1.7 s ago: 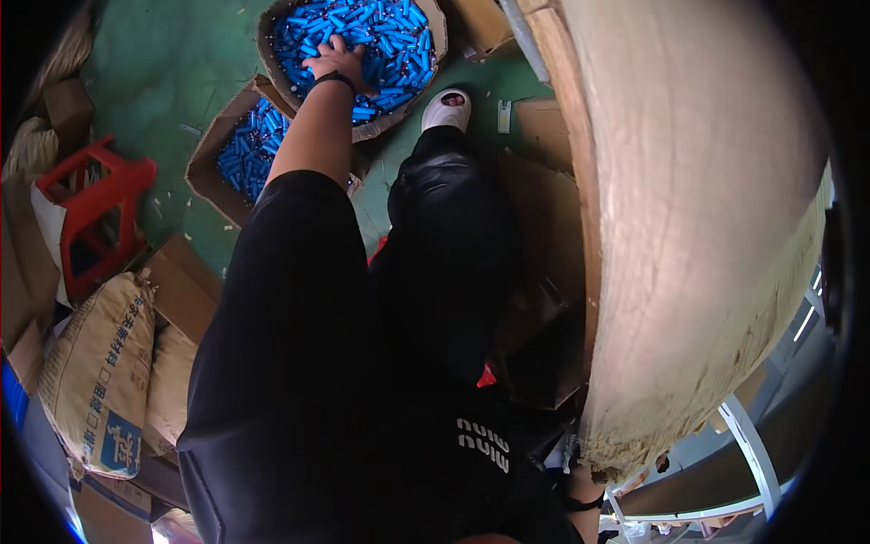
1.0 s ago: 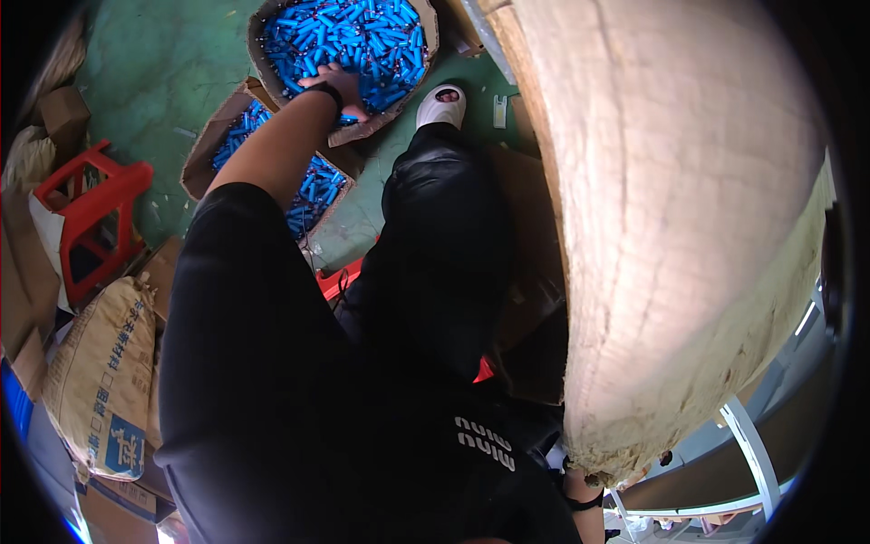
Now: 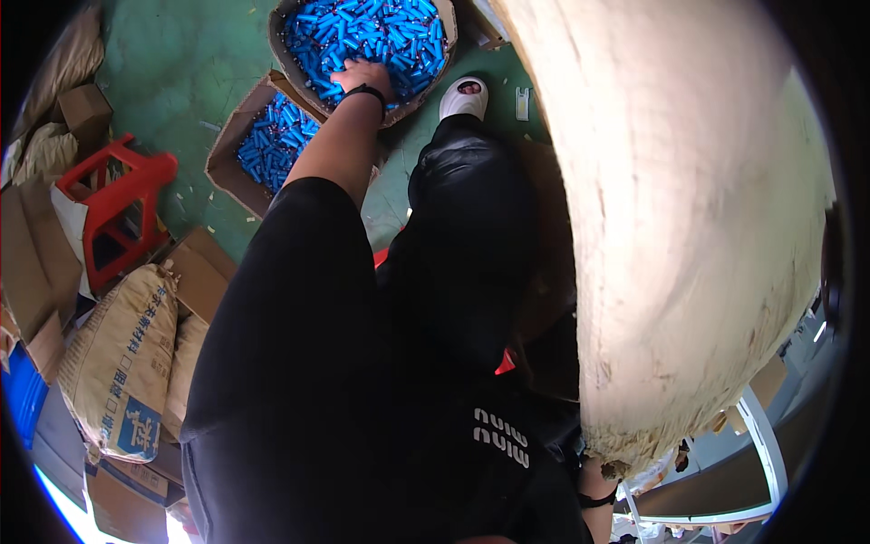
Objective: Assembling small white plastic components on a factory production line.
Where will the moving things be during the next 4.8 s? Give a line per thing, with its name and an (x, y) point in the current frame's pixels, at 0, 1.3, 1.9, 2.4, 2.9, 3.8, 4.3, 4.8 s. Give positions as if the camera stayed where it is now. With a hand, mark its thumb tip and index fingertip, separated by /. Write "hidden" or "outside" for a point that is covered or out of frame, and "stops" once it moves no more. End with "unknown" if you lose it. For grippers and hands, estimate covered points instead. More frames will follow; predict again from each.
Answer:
bunch of blue batteries: hidden (365, 77) outside hidden hidden (708, 374) (714, 369) (714, 369)
blue battery: hidden hidden hidden hidden hidden (672, 442) (668, 430) (664, 418)
left hand: (391, 94)/(374, 71) (373, 67)/(361, 60) outside unknown
right hand: (589, 450)/(598, 429) (637, 382)/(673, 360) (615, 382)/(670, 370) (615, 366)/(664, 349) (607, 367)/(655, 343) (595, 380)/(633, 345) (668, 429)/(675, 422) (667, 402)/(670, 402)

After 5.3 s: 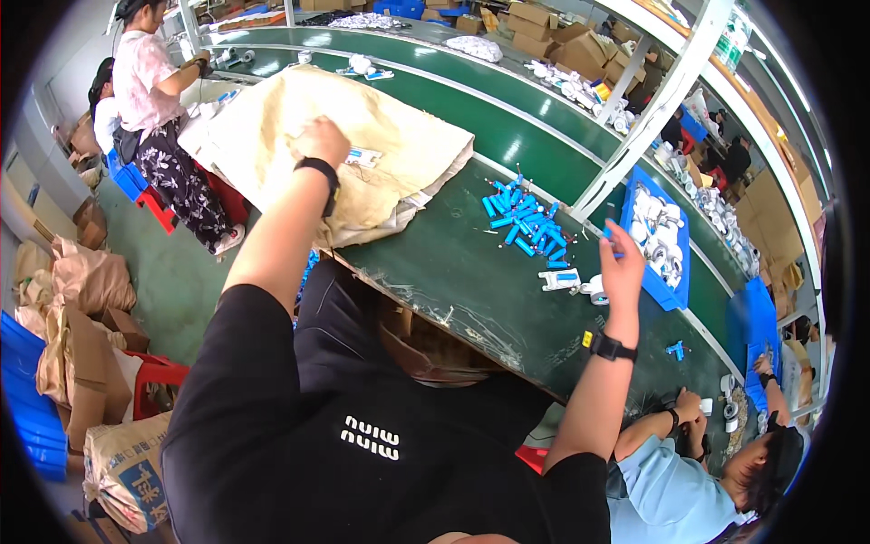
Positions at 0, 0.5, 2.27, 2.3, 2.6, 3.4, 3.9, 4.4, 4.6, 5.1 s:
round white fan head: (321, 139) (375, 83) (545, 227) (544, 227) (530, 243) (527, 253) (527, 250) stops
white plastic handle shell: (362, 158) hidden (558, 277) (559, 277) (554, 285) stops
left hand: (335, 137)/(320, 125) (388, 101)/(378, 82) (561, 241)/(560, 239) (562, 242)/(560, 240) (555, 241)/(554, 243) (552, 252)/(552, 254) (552, 243)/(552, 246) (549, 247)/(551, 250) (549, 241)/(550, 244) (547, 235)/(548, 239)
right hand: (603, 239)/(611, 221) (508, 239)/(506, 224) (573, 241)/(565, 246) (573, 241)/(564, 246) (560, 249)/(554, 253) stops

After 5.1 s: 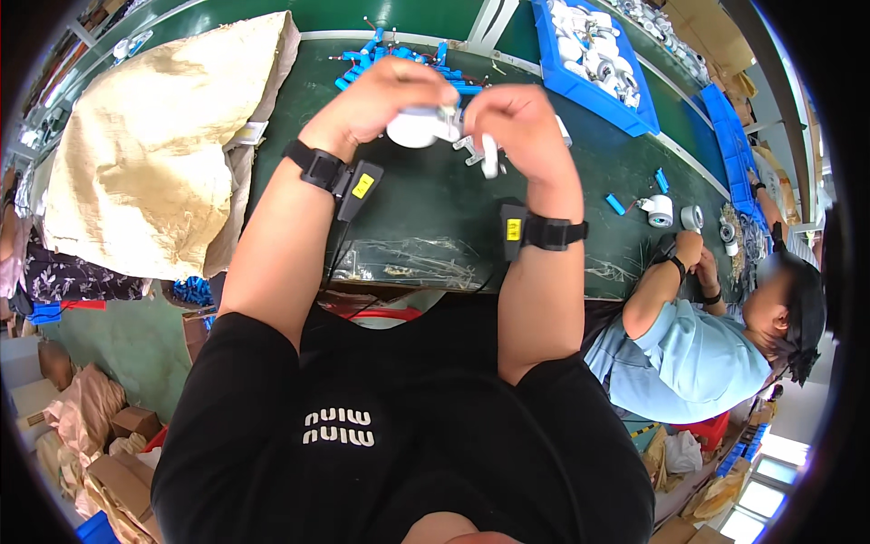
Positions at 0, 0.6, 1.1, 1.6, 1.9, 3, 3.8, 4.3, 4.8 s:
round white fan head: (413, 125) (449, 122) (459, 130) (440, 128) (449, 120) (462, 120) (456, 115) (452, 127) (455, 115)
white plastic handle shell: (487, 154) (505, 133) (498, 145) (472, 89) (499, 70) (485, 82) (492, 87) (516, 94) (518, 104)
left hand: (447, 93)/(450, 98) (493, 127)/(484, 123) (486, 134)/(479, 127) (454, 86)/(464, 86) (470, 77)/(479, 83) (486, 125)/(476, 111) (488, 108)/(481, 94) (470, 62)/(482, 84) (493, 138)/(480, 105)
right hand: (478, 117)/(471, 124) (532, 55)/(479, 69) (535, 57)/(489, 72) (443, 96)/(454, 61) (480, 70)/(490, 44) (501, 70)/(471, 48) (533, 60)/(491, 36) (577, 63)/(531, 38) (480, 99)/(487, 98)

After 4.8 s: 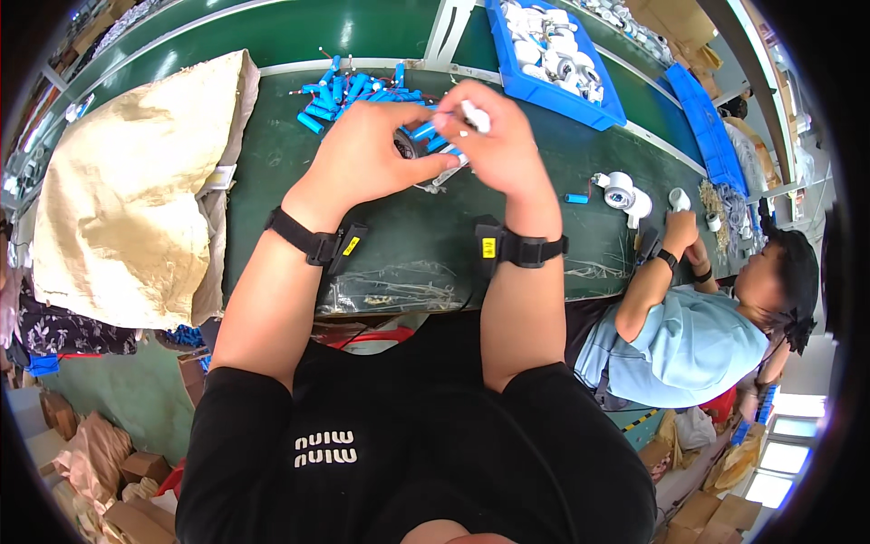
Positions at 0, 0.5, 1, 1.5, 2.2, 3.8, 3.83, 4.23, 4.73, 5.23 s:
round white fan head: (409, 141) (391, 134) (469, 133) (634, 162) (651, 161) stops
white plastic handle shell: (474, 118) (512, 99) (518, 105) (468, 99) (400, 97) (404, 97) (404, 96) (410, 109) (405, 117) (577, 163)
blue battery: hidden hidden hidden hidden hidden (415, 130) (415, 130) (412, 133) (402, 137) (576, 171)
left hand: (452, 158)/(436, 126) (409, 90)/(407, 85) (397, 82)/(403, 71) (401, 131)/(414, 111) (394, 77)/(405, 85) (392, 79)/(418, 91) (394, 79)/(419, 92) (401, 82)/(424, 97) (389, 82)/(419, 93) (407, 93)/(421, 100)
right hand: (436, 119)/(442, 117) (485, 89)/(485, 72) (483, 93)/(491, 88) (651, 149)/(658, 147) (462, 74)/(458, 68) (416, 118)/(412, 103) (416, 118)/(412, 104) (413, 121)/(409, 110) (403, 120)/(407, 108) (585, 142)/(605, 143)

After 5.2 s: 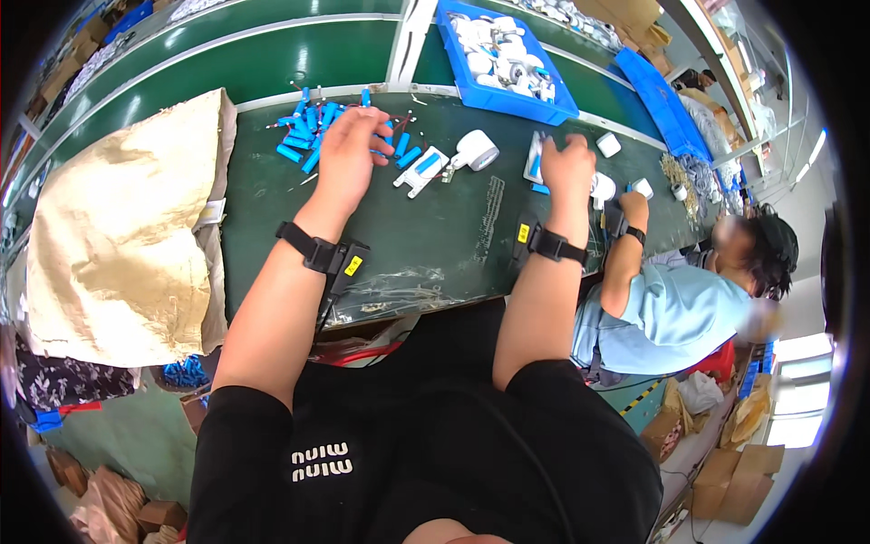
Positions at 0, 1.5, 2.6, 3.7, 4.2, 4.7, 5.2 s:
white plastic handle shell: (537, 158) (559, 141) stops
round white fan head with handle: (476, 150) (337, 105) (355, 103) (185, 24) hidden hidden hidden
blue battery: (537, 165) (556, 139) stops
left hand: (374, 116)/(387, 120) (319, 89)/(354, 94) (334, 97)/(362, 94) (187, 13)/(195, 22) (223, 39)/(219, 42) (391, 88)/(379, 110) (391, 375)/(389, 367)
right hand: (541, 136)/(560, 135) (371, 161)/(366, 148) (374, 161)/(371, 152) (344, 145)/(348, 150) (558, 431)/(554, 437) (478, 438)/(497, 418) (465, 409)/(467, 412)

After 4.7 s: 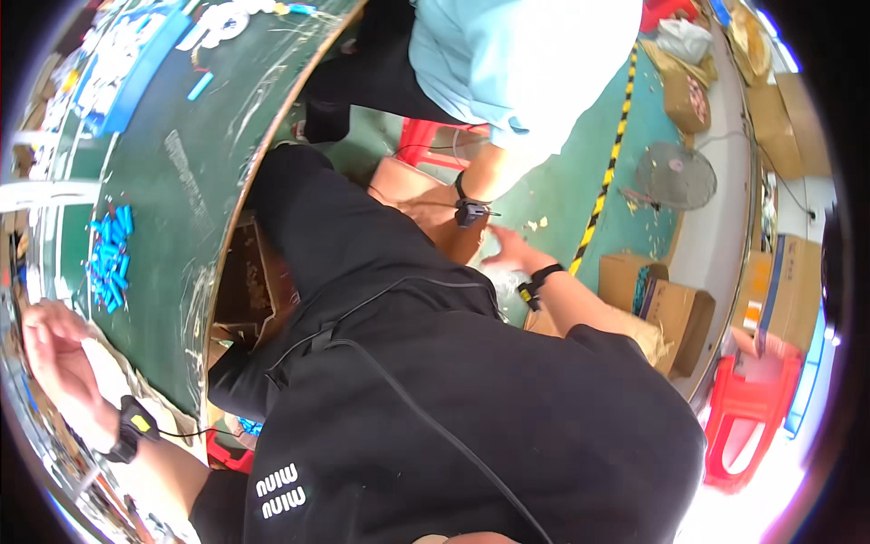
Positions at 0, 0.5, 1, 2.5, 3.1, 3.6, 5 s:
round white fan head with wired battery: hidden hidden hidden (67, 304) (72, 281) (70, 281) (36, 295)
left hand: (39, 327)/(53, 320) (247, 356)/(245, 349) (286, 319)/(279, 324) (63, 305)/(66, 273) (69, 295)/(70, 276) (67, 298)/(68, 276) (34, 287)/(41, 282)
right hand: (485, 262)/(486, 226) (454, 244)/(462, 243) (309, 181)/(310, 178) (111, 293)/(101, 293) (111, 286)/(105, 286) (110, 286)/(102, 287) (103, 267)/(109, 264)

